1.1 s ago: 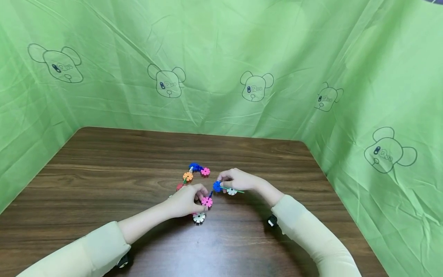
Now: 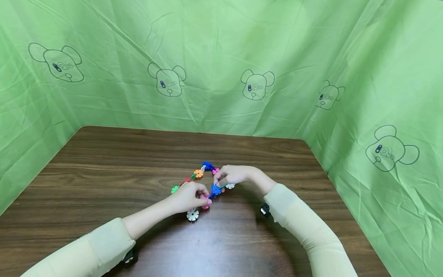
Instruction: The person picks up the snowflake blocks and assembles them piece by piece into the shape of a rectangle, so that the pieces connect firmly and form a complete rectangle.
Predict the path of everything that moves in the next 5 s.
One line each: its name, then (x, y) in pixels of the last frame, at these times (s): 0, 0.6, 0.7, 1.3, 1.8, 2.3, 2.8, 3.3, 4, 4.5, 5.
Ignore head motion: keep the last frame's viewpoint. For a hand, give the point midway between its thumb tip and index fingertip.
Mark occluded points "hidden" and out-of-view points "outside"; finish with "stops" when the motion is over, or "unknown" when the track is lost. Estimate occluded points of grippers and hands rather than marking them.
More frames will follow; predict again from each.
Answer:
left hand: (208, 203) (209, 203) (209, 203) (207, 202) (207, 203) (211, 204) (218, 184) (223, 178) (223, 181) (215, 171) (211, 174)
right hand: (218, 189) (218, 191) (217, 191) (216, 196) (215, 195) (221, 189) (226, 180) (225, 178) (225, 180) (225, 180) (228, 177)

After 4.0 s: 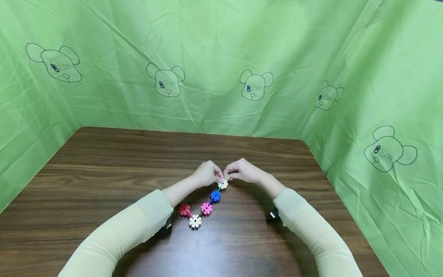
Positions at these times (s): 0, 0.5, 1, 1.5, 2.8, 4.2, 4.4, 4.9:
large multicolored snowflake block frame: (196, 195) (195, 193) (195, 194) (196, 202) stops
short blue-green-white snowflake block chain: (219, 190) (219, 190) (218, 190) (217, 182) (230, 177) (223, 178) stops
single green snowflake block: (226, 178) (226, 178) (226, 177) (222, 169) (202, 155) (200, 163) (199, 164) (198, 166)
left hand: (222, 182) (214, 172) (210, 174) (204, 177) (205, 158) (200, 162) (198, 163) (205, 171)

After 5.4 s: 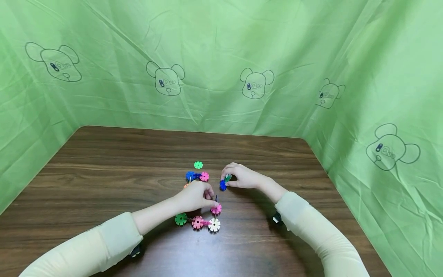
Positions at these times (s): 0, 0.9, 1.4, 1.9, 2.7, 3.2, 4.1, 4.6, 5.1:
large multicolored snowflake block frame: (197, 205) (191, 195) (191, 192) (190, 191) (191, 191) (195, 193) (197, 194) (193, 197) (189, 198)
short blue-green-white snowflake block chain: (226, 181) (225, 184) (220, 189) (220, 190) (218, 192) (220, 192) (220, 190) (218, 189) (213, 187)
left hand: (214, 203) (202, 205) (200, 204) (200, 204) (201, 204) (206, 206) (203, 168) (200, 171) (192, 173)
right hand: (223, 184) (219, 187) (213, 192) (214, 193) (210, 193) (214, 194) (227, 176) (206, 163) (198, 165)

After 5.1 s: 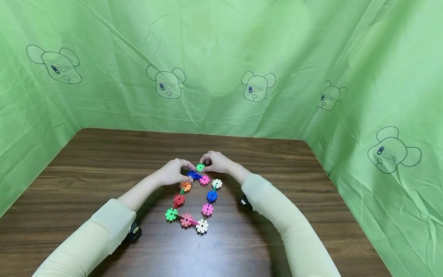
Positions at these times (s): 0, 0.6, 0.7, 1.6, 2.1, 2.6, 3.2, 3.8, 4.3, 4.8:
single green snowflake block: (200, 167) (212, 168) (214, 168) (212, 173) (210, 175) stops
left hand: (193, 176) (200, 177) (201, 178) (201, 177) (201, 176) (200, 175) (202, 174) stops
right hand: (199, 168) (213, 167) (215, 168) (215, 174) (213, 175) (211, 175) (211, 175) (210, 175) (210, 176) (219, 183)

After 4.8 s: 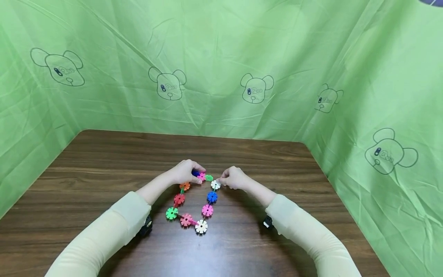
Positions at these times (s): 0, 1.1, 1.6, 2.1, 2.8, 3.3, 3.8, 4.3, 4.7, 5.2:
large multicolored snowflake block frame: (190, 201) (190, 201) (190, 199) (194, 202) (194, 201) (193, 203) (193, 203) (193, 202) (195, 191) (198, 183)
single green snowflake block: (209, 178) (209, 180) (210, 179) (209, 179) (211, 177) (210, 178) (210, 179) (211, 179) (218, 177) (223, 178)
left hand: (203, 178) (208, 181) (208, 179) (207, 180) (208, 176) (208, 176) (195, 193) (183, 217) (180, 202) (181, 187)
right hand: (218, 185) (215, 183) (214, 181) (213, 180) (214, 176) (213, 179) (214, 179) (215, 180) (222, 179) (226, 182)

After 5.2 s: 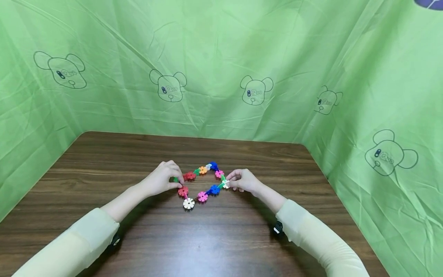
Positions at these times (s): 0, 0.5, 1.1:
left hand: (180, 188) (180, 184) (184, 174)

